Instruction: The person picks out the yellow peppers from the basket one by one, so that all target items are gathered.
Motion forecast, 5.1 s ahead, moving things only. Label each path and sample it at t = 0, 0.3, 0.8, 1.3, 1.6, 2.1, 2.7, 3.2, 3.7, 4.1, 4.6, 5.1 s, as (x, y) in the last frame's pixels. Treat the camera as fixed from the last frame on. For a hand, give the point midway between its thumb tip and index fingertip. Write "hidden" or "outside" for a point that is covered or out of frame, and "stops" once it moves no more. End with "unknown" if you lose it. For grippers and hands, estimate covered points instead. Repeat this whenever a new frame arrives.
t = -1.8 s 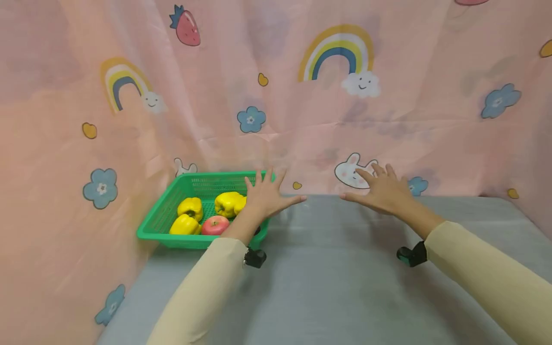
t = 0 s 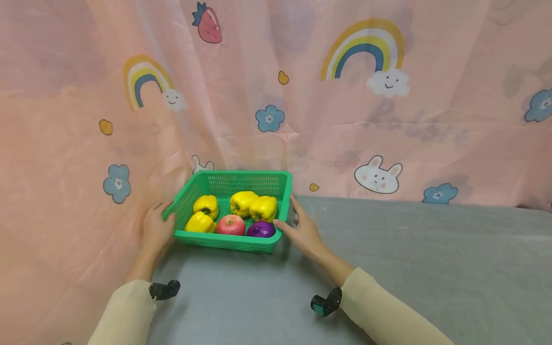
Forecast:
green plastic basket: (231, 210) (231, 209) (230, 209) (242, 206) (257, 206) (290, 205) (297, 203) (329, 199) (329, 206) stops
yellow bell pepper: (264, 209) (264, 209) (263, 208) (276, 205) (291, 204) (324, 204) (326, 200) (356, 197) (355, 205) stops
yellow bell pepper: (244, 203) (244, 203) (243, 203) (254, 200) (267, 200) (297, 199) (299, 196) (327, 191) (326, 200) stops
left hand: (181, 205) (178, 208) (176, 210) (186, 211) (196, 209) (233, 205) (240, 201) (267, 197) (270, 202) stops
right hand: (291, 206) (289, 208) (290, 210) (306, 207) (327, 207) (365, 206) (373, 203) (407, 201) (405, 206) stops

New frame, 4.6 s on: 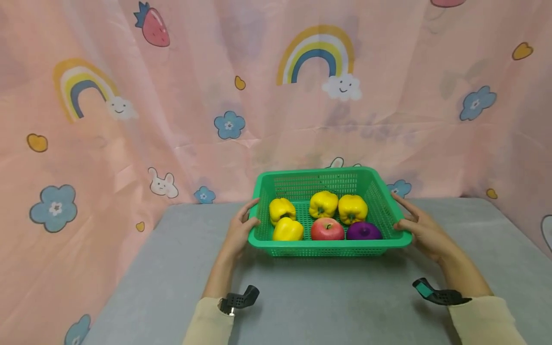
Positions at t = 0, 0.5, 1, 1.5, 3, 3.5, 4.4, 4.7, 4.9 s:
right hand: (400, 208) (401, 206) (398, 199) (374, 197) (350, 201) (348, 200) (350, 192) stops

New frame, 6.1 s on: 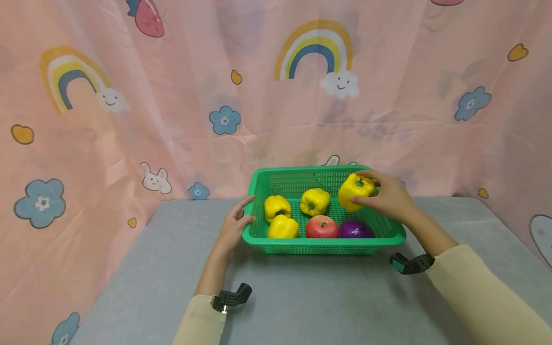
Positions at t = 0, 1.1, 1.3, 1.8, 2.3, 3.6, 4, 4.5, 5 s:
yellow bell pepper: (356, 192) (391, 184) (397, 184) (411, 183) (416, 186) (411, 201) stops
right hand: (360, 186) (400, 180) (405, 178) (417, 177) (423, 178) (417, 191) stops

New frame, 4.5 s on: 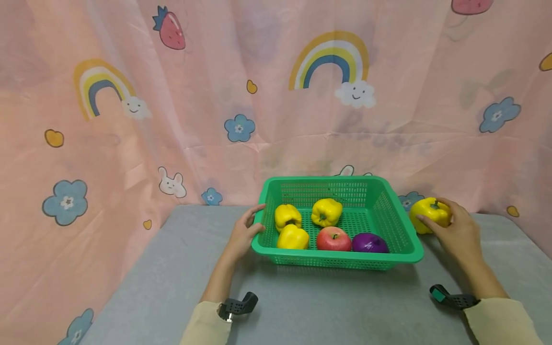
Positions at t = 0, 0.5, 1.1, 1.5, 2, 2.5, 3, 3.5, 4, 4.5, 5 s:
right hand: (436, 205) (435, 205) (438, 195) (434, 190) (396, 176) (361, 173) (337, 187) (330, 193) (326, 202) (326, 204) (330, 196)

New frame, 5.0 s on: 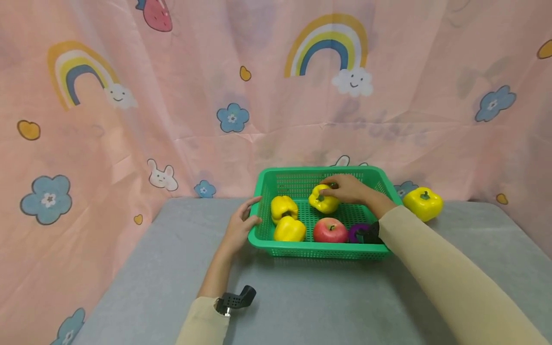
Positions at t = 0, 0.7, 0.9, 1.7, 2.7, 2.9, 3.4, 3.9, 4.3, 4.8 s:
yellow bell pepper: (324, 198) (334, 197) (336, 196) (336, 195) (355, 183) (365, 183) (403, 185) (443, 187) (457, 186) (471, 190)
right hand: (327, 188) (337, 184) (343, 183) (341, 188) (361, 176) (372, 173) (414, 175) (460, 178) (474, 178) (486, 181)

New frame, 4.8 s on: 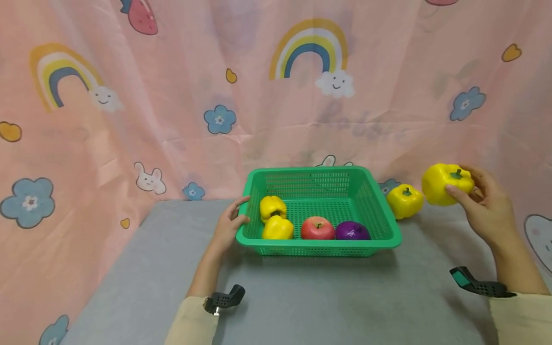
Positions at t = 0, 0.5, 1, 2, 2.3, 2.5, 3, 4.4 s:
yellow bell pepper: (446, 184) (449, 189) (447, 197) (439, 206) stops
right hand: (460, 176) (462, 180) (457, 188) (449, 196) (448, 196) (448, 196) (448, 195) (452, 179)

